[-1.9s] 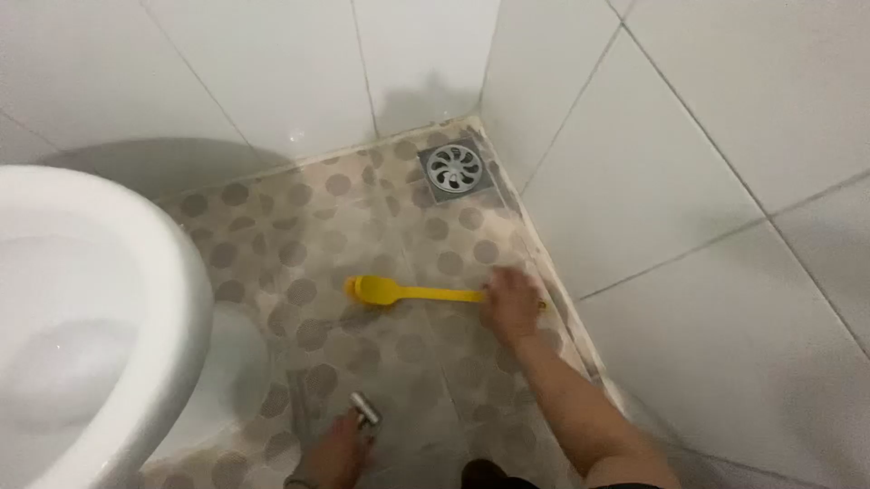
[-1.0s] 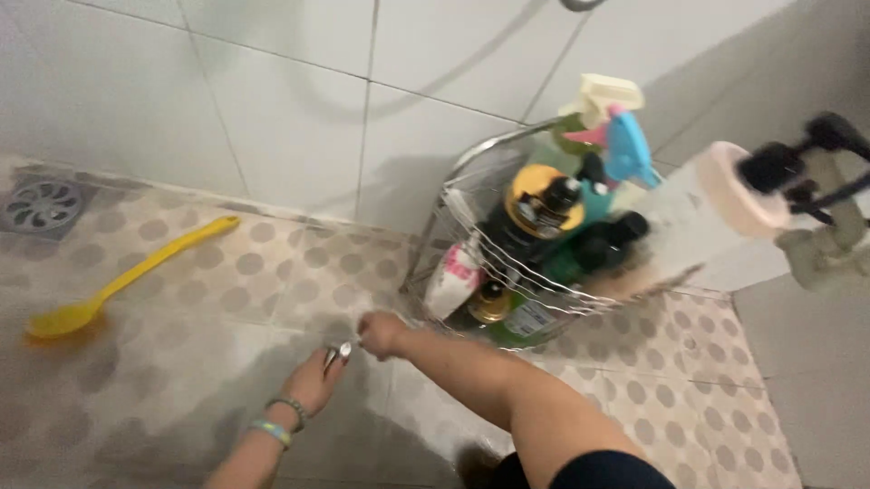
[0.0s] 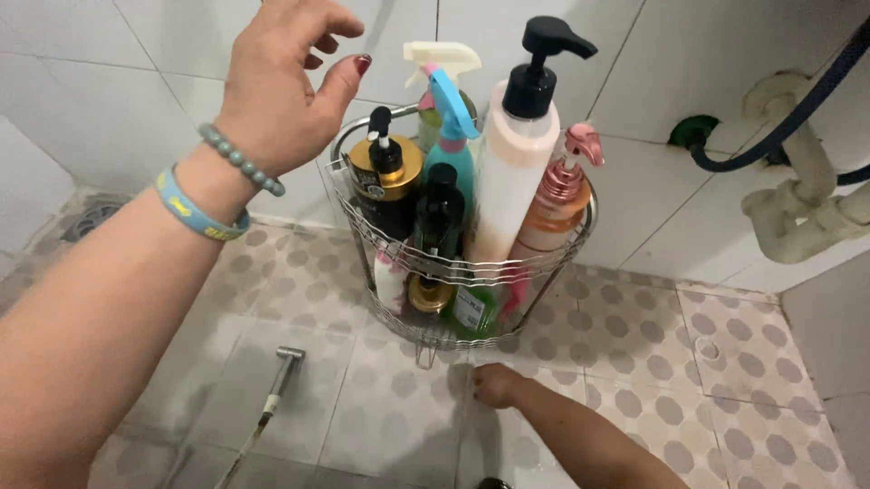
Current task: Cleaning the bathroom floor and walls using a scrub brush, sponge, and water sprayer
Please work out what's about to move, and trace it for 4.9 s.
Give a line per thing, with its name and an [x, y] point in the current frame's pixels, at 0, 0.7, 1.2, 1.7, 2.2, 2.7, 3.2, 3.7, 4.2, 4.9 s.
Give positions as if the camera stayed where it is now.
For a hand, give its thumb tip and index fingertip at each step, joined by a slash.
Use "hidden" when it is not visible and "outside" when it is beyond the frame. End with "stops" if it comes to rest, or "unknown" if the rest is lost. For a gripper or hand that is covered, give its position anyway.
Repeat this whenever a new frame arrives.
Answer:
small white flip-cap bottle: hidden hidden hidden [400, 302] [463, 389] [463, 392] [462, 395] [477, 382] [488, 387] [474, 361]
left hand: [357, 59]/[358, 36] [479, 293]/[476, 288] [510, 303]/[500, 284] [435, 307]/[412, 282] [479, 378]/[462, 361] [477, 400]/[468, 396] [468, 367]/[464, 366] [484, 397]/[483, 358] [486, 384]/[505, 361] [521, 388]/[504, 373]
right hand: [474, 395]/[477, 387] [510, 395]/[513, 387] [524, 400]/[529, 400] [536, 397]/[535, 391] [532, 387]/[529, 379] [475, 420]/[468, 376] [472, 402]/[473, 378] [495, 397]/[489, 362] [524, 380]/[517, 369] [519, 385]/[512, 373]

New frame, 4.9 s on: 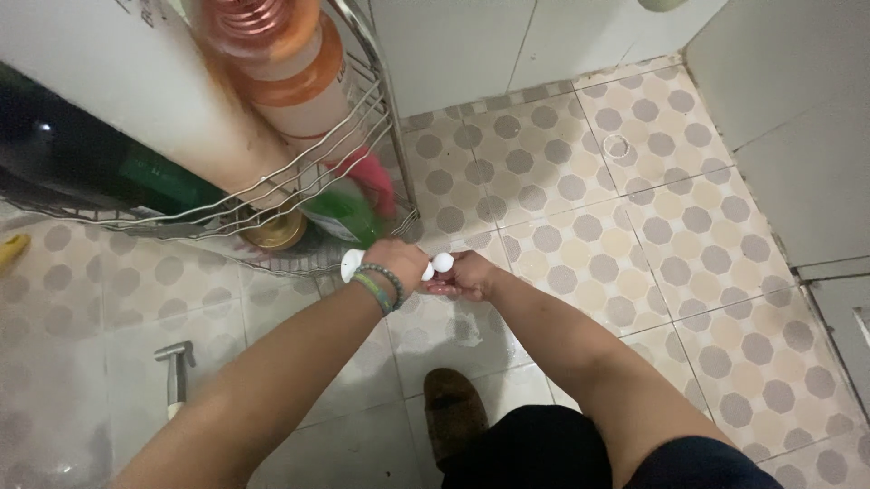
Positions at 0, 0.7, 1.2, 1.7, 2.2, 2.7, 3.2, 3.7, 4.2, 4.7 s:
chrome water sprayer with hose: [177, 378] [177, 378] [177, 378] [177, 378] [177, 378] [177, 378] [177, 378] [177, 378] [136, 437] [186, 485]
small white flip-cap bottle: [387, 266] [386, 273] [353, 267] [362, 267] [312, 300] [311, 245] [314, 249] [329, 246] stops
left hand: [432, 284]/[410, 275] [394, 299]/[393, 273] [370, 288]/[364, 276] [377, 289]/[362, 270] [324, 314]/[300, 280] [308, 257]/[277, 240] [325, 252]/[280, 224] [200, 419]/[145, 424] [153, 486]/[146, 470] outside
right hand: [436, 274]/[426, 265] [412, 282]/[406, 270] [400, 287]/[394, 278] [404, 281]/[395, 271] [416, 263]/[404, 255] [400, 287]/[389, 277] [407, 289]/[400, 282] [274, 321]/[259, 320] [207, 316]/[203, 336] [172, 396]/[177, 406]

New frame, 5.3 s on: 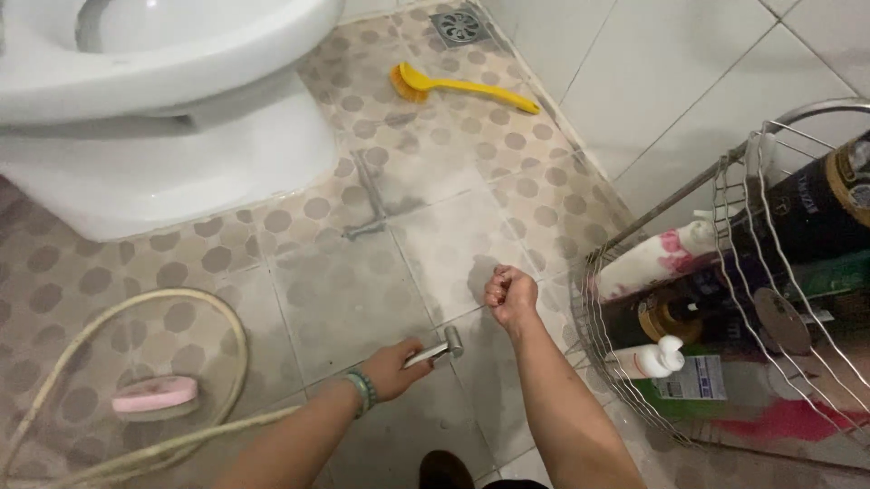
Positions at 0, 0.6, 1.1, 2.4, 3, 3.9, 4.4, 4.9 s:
chrome water sprayer with hose: [431, 352] [421, 341] [425, 345] [456, 353] [454, 370] [427, 434] stops
pink oval scrub brush: [155, 398] [155, 398] [155, 398] [155, 398] [155, 398] [155, 398] [255, 328] [406, 319]
left hand: [432, 363]/[426, 364] [417, 356]/[414, 345] [431, 363]/[418, 347] [463, 358]/[448, 366] [465, 381]/[444, 385] [288, 333]/[297, 325] [279, 331]/[271, 320] [409, 285]/[414, 285]
right hand: [500, 280]/[503, 275] [481, 281]/[484, 271] [480, 280]/[481, 294] [453, 286]/[457, 304] [456, 287]/[462, 296] [448, 291]/[446, 292] [433, 295]/[427, 286] [404, 294]/[402, 273]

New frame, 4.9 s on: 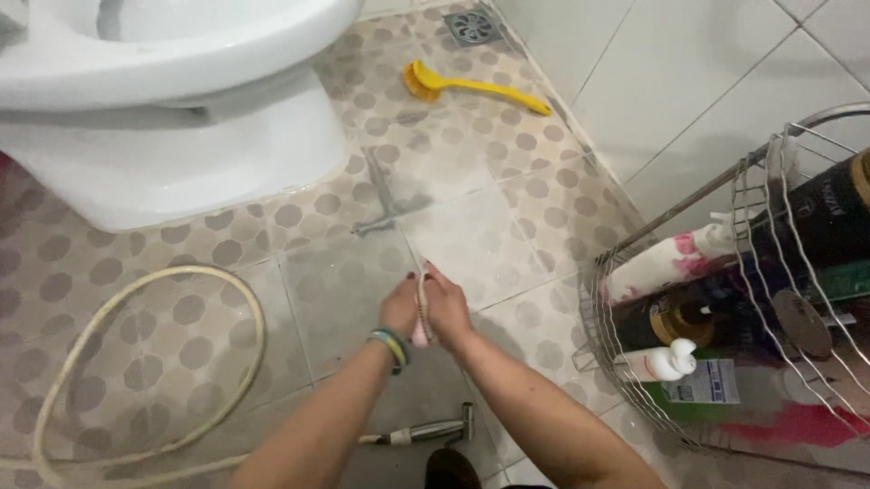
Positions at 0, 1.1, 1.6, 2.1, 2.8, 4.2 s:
pink oval scrub brush: [420, 312] [414, 289] [431, 295] [422, 285] [445, 294] [437, 302]
left hand: [423, 279]/[427, 279] [401, 259]/[397, 260] [431, 265]/[424, 261] [417, 256]/[409, 253] [443, 267]/[438, 266] [430, 266]/[429, 275]
right hand: [419, 287]/[417, 267] [423, 287]/[417, 282] [435, 280]/[427, 293] [431, 293]/[423, 308] [439, 265]/[436, 269] [451, 285]/[444, 290]

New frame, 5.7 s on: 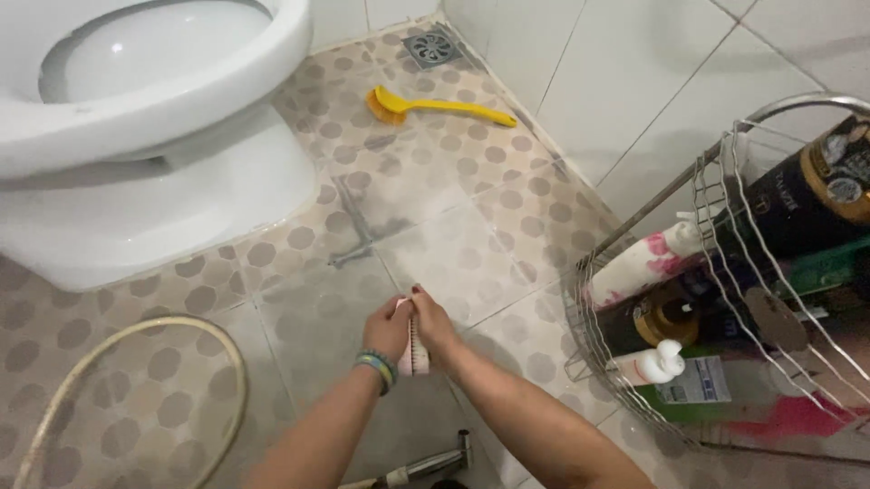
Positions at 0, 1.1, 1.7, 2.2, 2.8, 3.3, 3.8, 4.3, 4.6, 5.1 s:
pink oval scrub brush: [411, 338] [406, 332] [392, 318] [397, 315] [399, 324] [390, 298] [421, 349] [383, 304] [392, 314] [401, 331]
left hand: [414, 300]/[406, 296] [412, 300]/[409, 294] [406, 297]/[401, 292] [387, 287]/[396, 291] [411, 290]/[398, 282] [398, 277]/[391, 276] [424, 308]/[422, 303] [374, 280]/[374, 277] [389, 317]/[383, 288] [405, 297]/[403, 299]
right hand: [417, 297]/[408, 292] [422, 297]/[415, 306] [410, 289]/[408, 289] [419, 290]/[422, 286] [416, 300]/[411, 303] [393, 327]/[401, 300] [411, 274]/[410, 295] [385, 331]/[375, 339] [391, 301]/[370, 314] [390, 311]/[394, 293]

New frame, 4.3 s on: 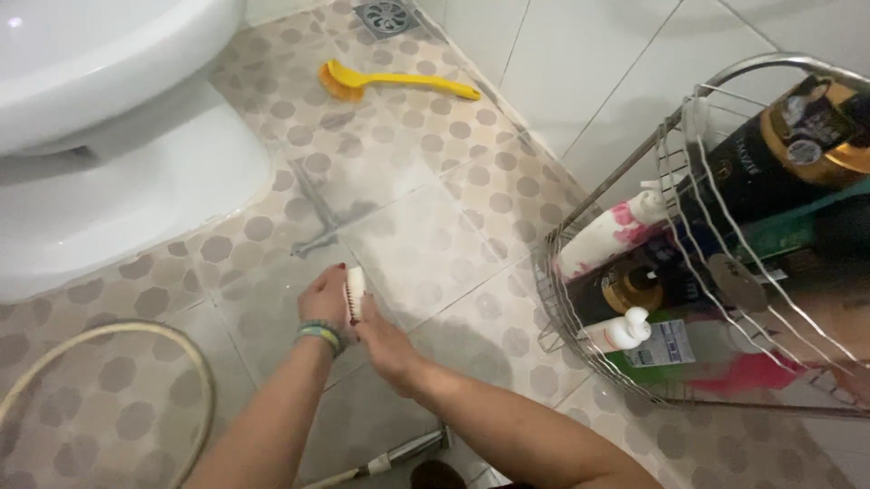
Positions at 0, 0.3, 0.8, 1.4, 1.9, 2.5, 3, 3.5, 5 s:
chrome water sprayer with hose: [413, 448] [413, 448] [413, 448] [413, 448] [430, 449] [378, 416] [449, 379] [462, 385] [446, 348]
pink oval scrub brush: [353, 295] [364, 303] [374, 320] [367, 315] [349, 329] [349, 329] [349, 329] [349, 329] [513, 250]
left hand: [340, 272]/[340, 267] [360, 308]/[351, 278] [374, 286]/[373, 288] [388, 321]/[356, 290] [456, 464]/[444, 403] [397, 405]/[403, 359] [455, 390]/[454, 377] [469, 384]/[465, 390] [453, 364]/[448, 371]
right hand: [354, 325]/[344, 333] [357, 293]/[337, 308] [359, 303]/[363, 283] [440, 306]/[436, 309] [435, 313]/[442, 319] [459, 332]/[458, 332] [445, 302]/[436, 303] [430, 295]/[427, 306] [484, 255]/[505, 244]

